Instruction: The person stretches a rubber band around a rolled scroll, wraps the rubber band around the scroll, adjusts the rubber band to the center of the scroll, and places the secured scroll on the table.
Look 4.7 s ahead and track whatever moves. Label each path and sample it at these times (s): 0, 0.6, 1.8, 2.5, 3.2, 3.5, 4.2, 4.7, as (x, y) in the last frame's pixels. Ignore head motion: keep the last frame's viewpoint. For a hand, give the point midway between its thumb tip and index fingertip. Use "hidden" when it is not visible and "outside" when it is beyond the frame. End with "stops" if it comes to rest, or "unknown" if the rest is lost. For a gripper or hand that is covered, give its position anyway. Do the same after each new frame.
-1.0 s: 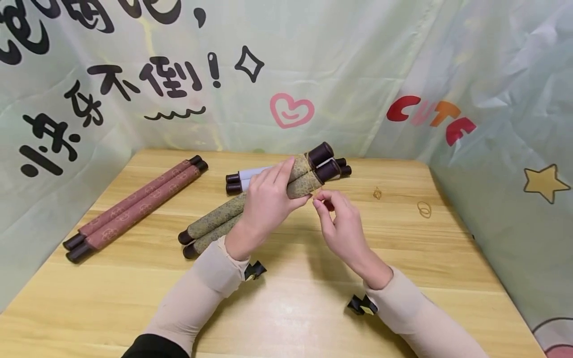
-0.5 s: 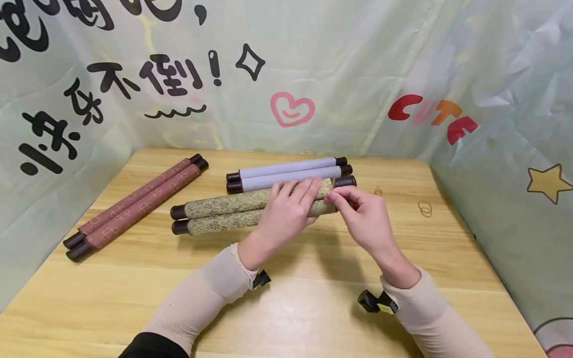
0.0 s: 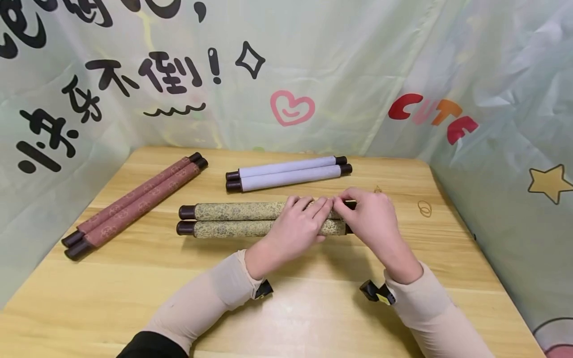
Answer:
green patterned scroll: (273, 220) (273, 216) (266, 214) (278, 210) (289, 213) (292, 213) (303, 209) (294, 206)
yellow rubber band: (344, 223) (344, 222) (334, 213) hidden hidden hidden hidden (361, 207)
left hand: (336, 221) (335, 221) (328, 213) (330, 214) (309, 215) (291, 215) (267, 210) (262, 208)
right hand: (342, 199) (346, 188) (332, 212) (334, 214) (345, 214) (350, 215) (359, 212) (363, 207)

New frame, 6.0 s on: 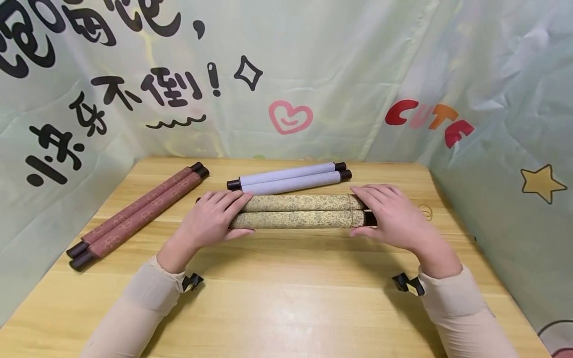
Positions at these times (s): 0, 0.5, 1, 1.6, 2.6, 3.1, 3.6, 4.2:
green patterned scroll: (290, 211) (289, 211) (289, 213) (293, 218) (292, 215) (293, 218) (293, 217) (300, 221)
left hand: (257, 214) (257, 214) (257, 215) (263, 219) (262, 218) (264, 220) (263, 219) (268, 223)
right hand: (355, 212) (357, 211) (353, 213) (341, 223) (348, 217) (347, 221) (347, 218) (332, 227)

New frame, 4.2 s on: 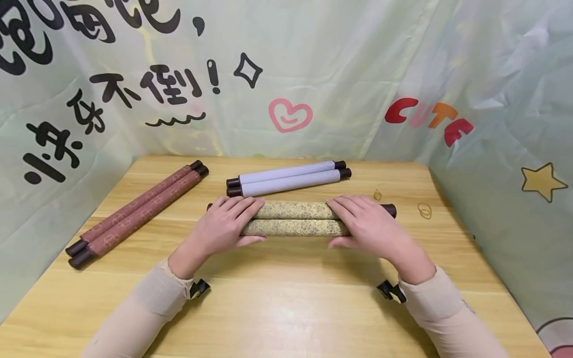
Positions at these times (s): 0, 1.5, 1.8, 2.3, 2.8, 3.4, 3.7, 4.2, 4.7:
yellow rubber band: hidden (337, 220) (335, 218) hidden hidden hidden hidden (324, 218) (324, 219)
right hand: (332, 225) (334, 224) (338, 220) (329, 220) (327, 225) (327, 222) (317, 225) (329, 220) (320, 226)

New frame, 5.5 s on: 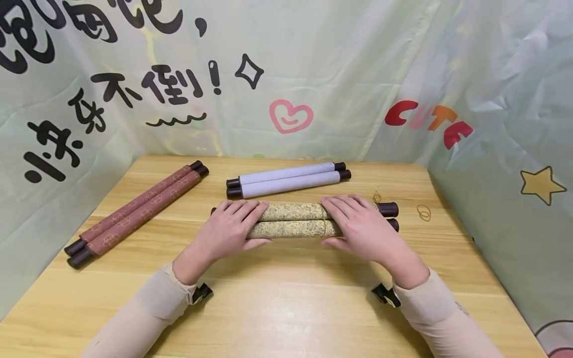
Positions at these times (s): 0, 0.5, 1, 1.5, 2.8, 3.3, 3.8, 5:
green patterned scroll: (304, 220) (309, 227) (307, 222) (310, 225) (316, 218) (310, 216) (303, 211) (294, 205)
yellow rubber band: (323, 221) (322, 222) (321, 223) hidden hidden (312, 216) (304, 211) (296, 205)
left hand: (273, 224) (278, 229) (276, 225) (280, 227) (286, 221) (281, 219) (275, 215) (271, 204)
right hand: (327, 224) (314, 232) (325, 225) (316, 228) (304, 223) (325, 219) (337, 212) (325, 206)

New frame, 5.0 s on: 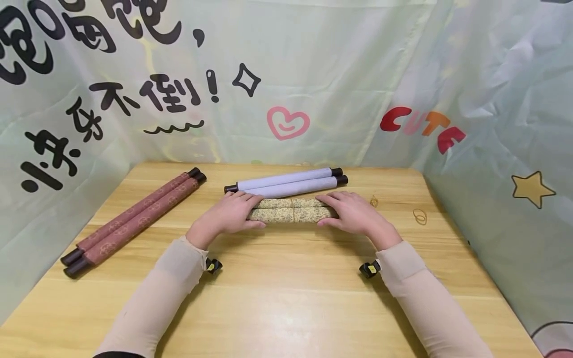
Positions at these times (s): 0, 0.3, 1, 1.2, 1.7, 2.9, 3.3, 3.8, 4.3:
yellow rubber band: (373, 201) (373, 201) (373, 201) (373, 201) (373, 201) (371, 200) (367, 196) (361, 192) (344, 190)
left hand: (269, 210) (269, 210) (269, 213) (269, 213) (269, 212) (271, 211) (276, 206) (288, 200) (305, 195)
right hand: (322, 211) (321, 210) (319, 210) (319, 210) (325, 209) (377, 197) (378, 201) (369, 191) (350, 189)

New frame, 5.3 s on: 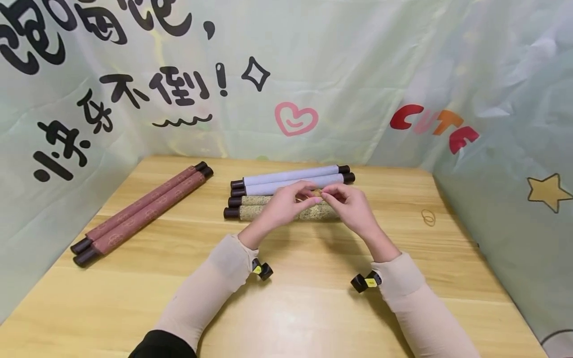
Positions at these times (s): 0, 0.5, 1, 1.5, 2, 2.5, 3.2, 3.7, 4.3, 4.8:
right hand: (325, 194) (325, 196) (334, 191) (339, 189) (324, 197) (328, 197) (326, 198) (330, 196) (325, 199) (327, 201)

